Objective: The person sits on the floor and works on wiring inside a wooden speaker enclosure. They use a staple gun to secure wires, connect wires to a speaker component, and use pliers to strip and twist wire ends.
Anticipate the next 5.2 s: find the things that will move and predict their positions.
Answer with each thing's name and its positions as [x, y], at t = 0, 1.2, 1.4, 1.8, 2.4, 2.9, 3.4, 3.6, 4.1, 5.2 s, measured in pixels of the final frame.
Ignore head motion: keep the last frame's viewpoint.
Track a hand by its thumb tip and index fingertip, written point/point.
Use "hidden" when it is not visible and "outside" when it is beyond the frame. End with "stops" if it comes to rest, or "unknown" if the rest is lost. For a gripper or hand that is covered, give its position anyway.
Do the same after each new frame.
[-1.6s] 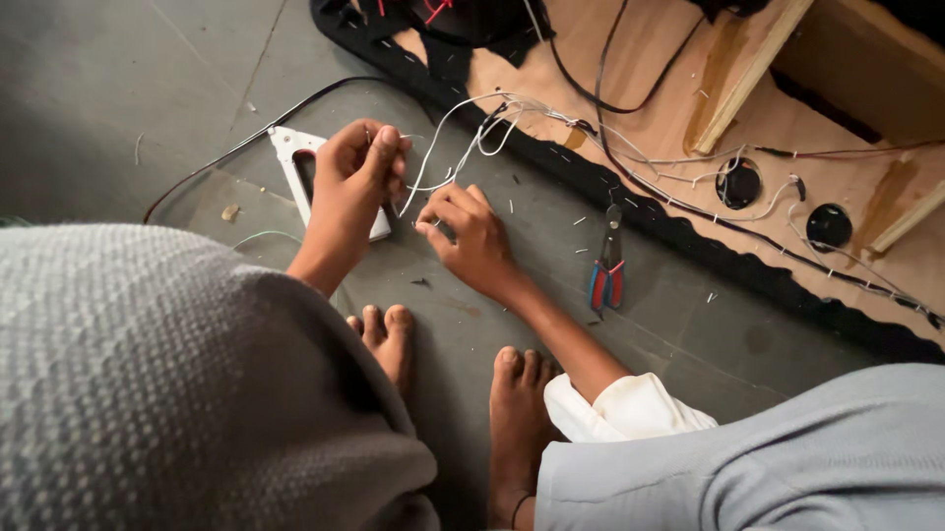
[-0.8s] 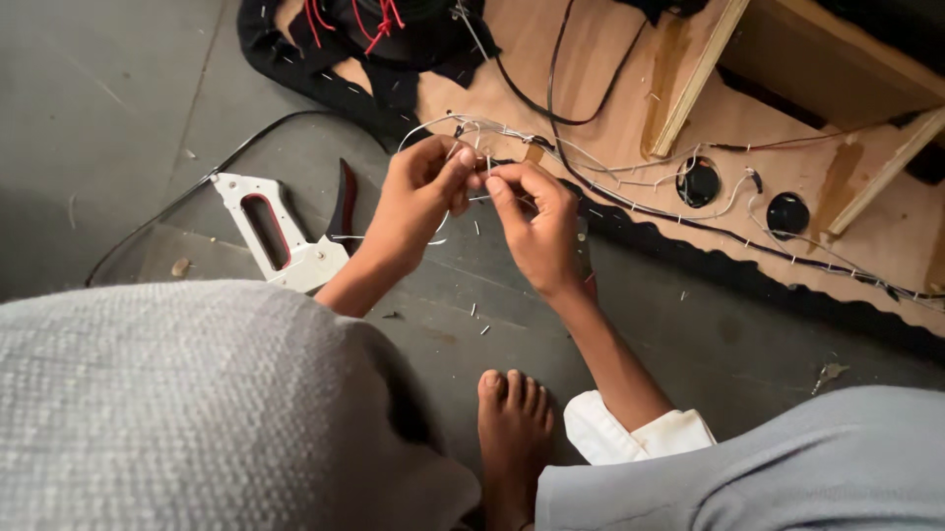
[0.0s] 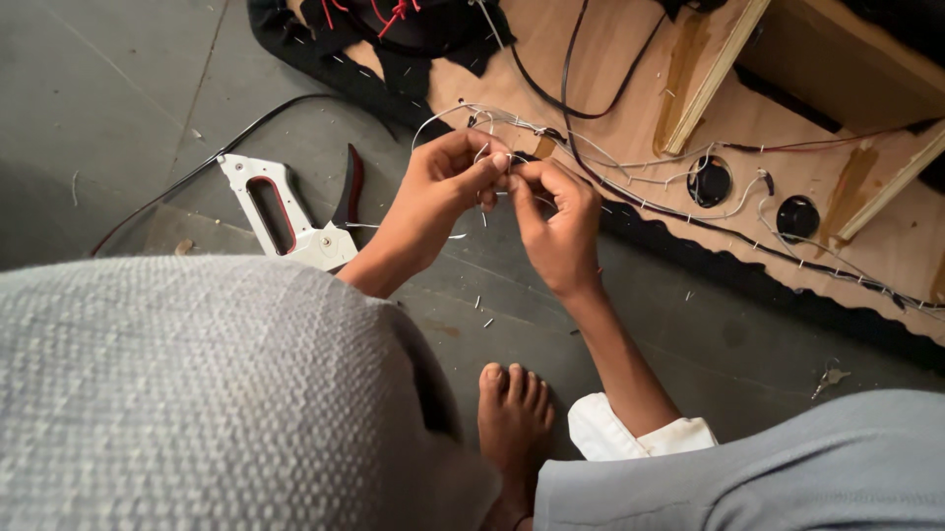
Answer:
thin white wires: [505, 158] [531, 171] [525, 168] [524, 162] [525, 165] [533, 160] [534, 177] [533, 183] [534, 172] [536, 193]
left hand: [499, 159]/[506, 163] [456, 113]/[492, 108] [441, 117]/[474, 114] [517, 165]/[536, 162] [521, 168]/[536, 170] [508, 163]/[531, 146] [503, 152]/[512, 137] [505, 155]/[521, 138] [521, 162]/[532, 158] [550, 212]/[549, 206]
right hand: [515, 177]/[512, 177] [631, 165]/[611, 160] [624, 166]/[606, 161] [543, 193]/[528, 197] [538, 190]/[529, 206] [559, 191]/[559, 175] [567, 191]/[570, 165] [574, 179]/[562, 174] [539, 187]/[518, 204] [579, 210]/[565, 192]

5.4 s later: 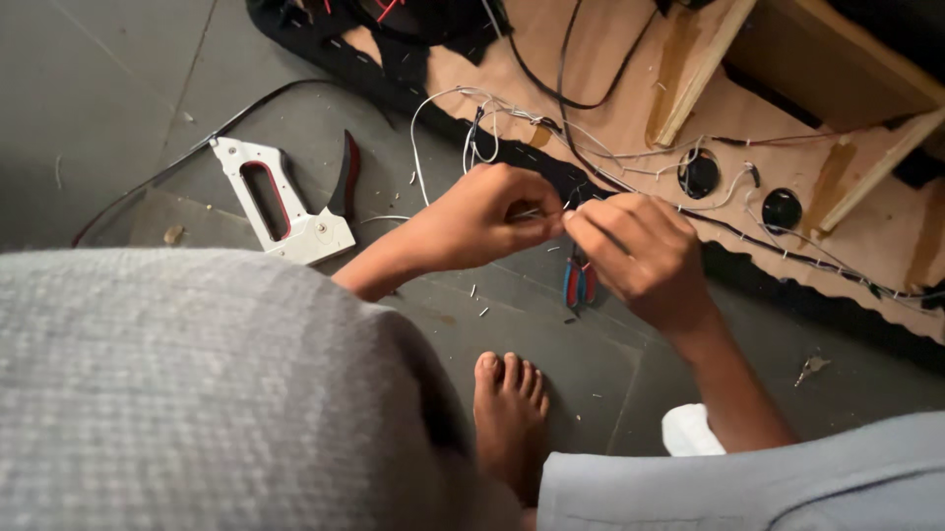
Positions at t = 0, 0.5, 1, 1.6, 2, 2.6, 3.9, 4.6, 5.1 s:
thin white wires: [543, 207] [571, 153] [571, 155] [574, 153] [570, 158] [572, 161] [565, 156] stops
left hand: [552, 228]/[552, 220] [564, 188]/[570, 180] [565, 186]/[570, 181] [565, 185]/[573, 177] [557, 185]/[566, 177] [556, 187]/[568, 178] [557, 196]/[566, 185] stops
right hand: [585, 240]/[574, 216] [581, 195]/[590, 169] [571, 193]/[579, 176] [576, 184]/[584, 180] [576, 186]/[597, 171] [585, 183]/[594, 184] [576, 195]/[572, 194] [584, 183]/[572, 196] [578, 186]/[571, 197]

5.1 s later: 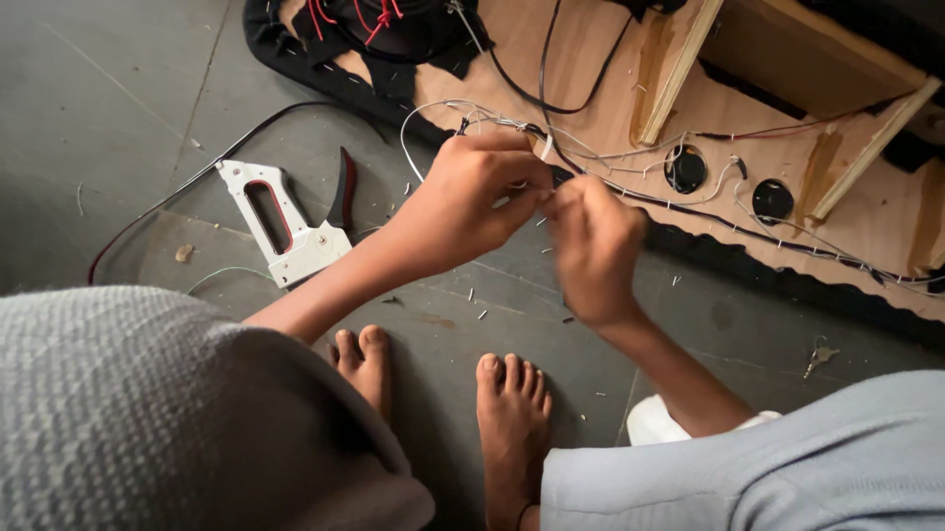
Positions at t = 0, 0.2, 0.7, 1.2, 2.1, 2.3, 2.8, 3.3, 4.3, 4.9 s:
thin white wires: [543, 165] [546, 166] [539, 169] [540, 181] [540, 191] [538, 185] [525, 200] [487, 242] [493, 222] [490, 214]
left hand: [534, 196]/[540, 190] [532, 189]/[539, 182] [530, 199]/[535, 193] [520, 204]/[531, 197] [531, 216]/[538, 207] [530, 215]/[535, 205] [517, 245]/[526, 233] [488, 274]/[490, 268] [488, 243]/[490, 232] [495, 251]/[499, 237]
right hand: [563, 189]/[558, 201] [566, 193]/[556, 207] [567, 196]/[562, 209] [550, 199]/[560, 195] [554, 204]/[559, 205] [552, 209]/[558, 200] [548, 222]/[548, 242] [508, 269]/[516, 269] [516, 244]/[524, 228] [522, 257]/[532, 245]

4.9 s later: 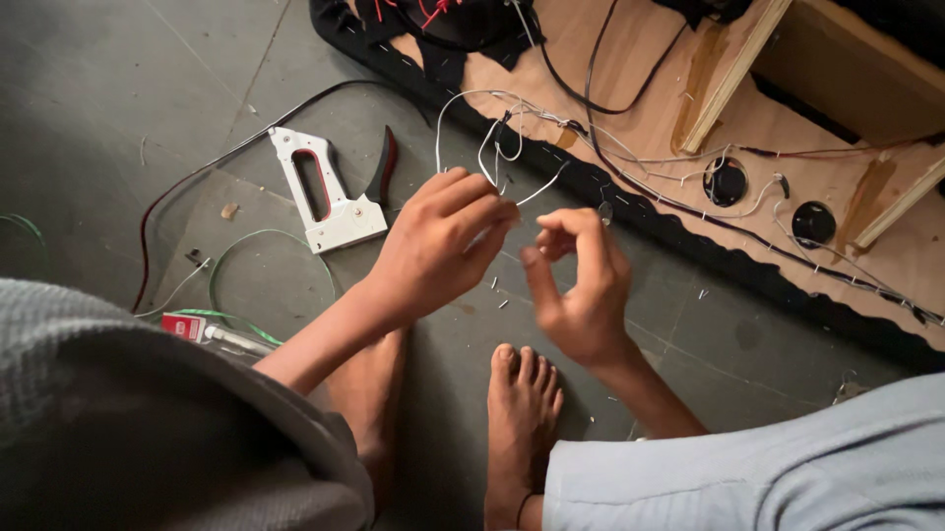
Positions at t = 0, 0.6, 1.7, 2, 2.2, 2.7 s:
thin white wires: [505, 195] [495, 196] [457, 175] [504, 167] [517, 164] [518, 170]
left hand: [506, 232]/[511, 218] [490, 217]/[500, 199] [395, 157]/[390, 132] [471, 147]/[471, 124] [495, 147]/[509, 126] [517, 151]/[527, 159]
right hand: [532, 242]/[544, 231] [529, 243]/[533, 250] [484, 219]/[481, 208] [553, 214]/[540, 200] [566, 203]/[556, 194] [562, 189]/[559, 183]

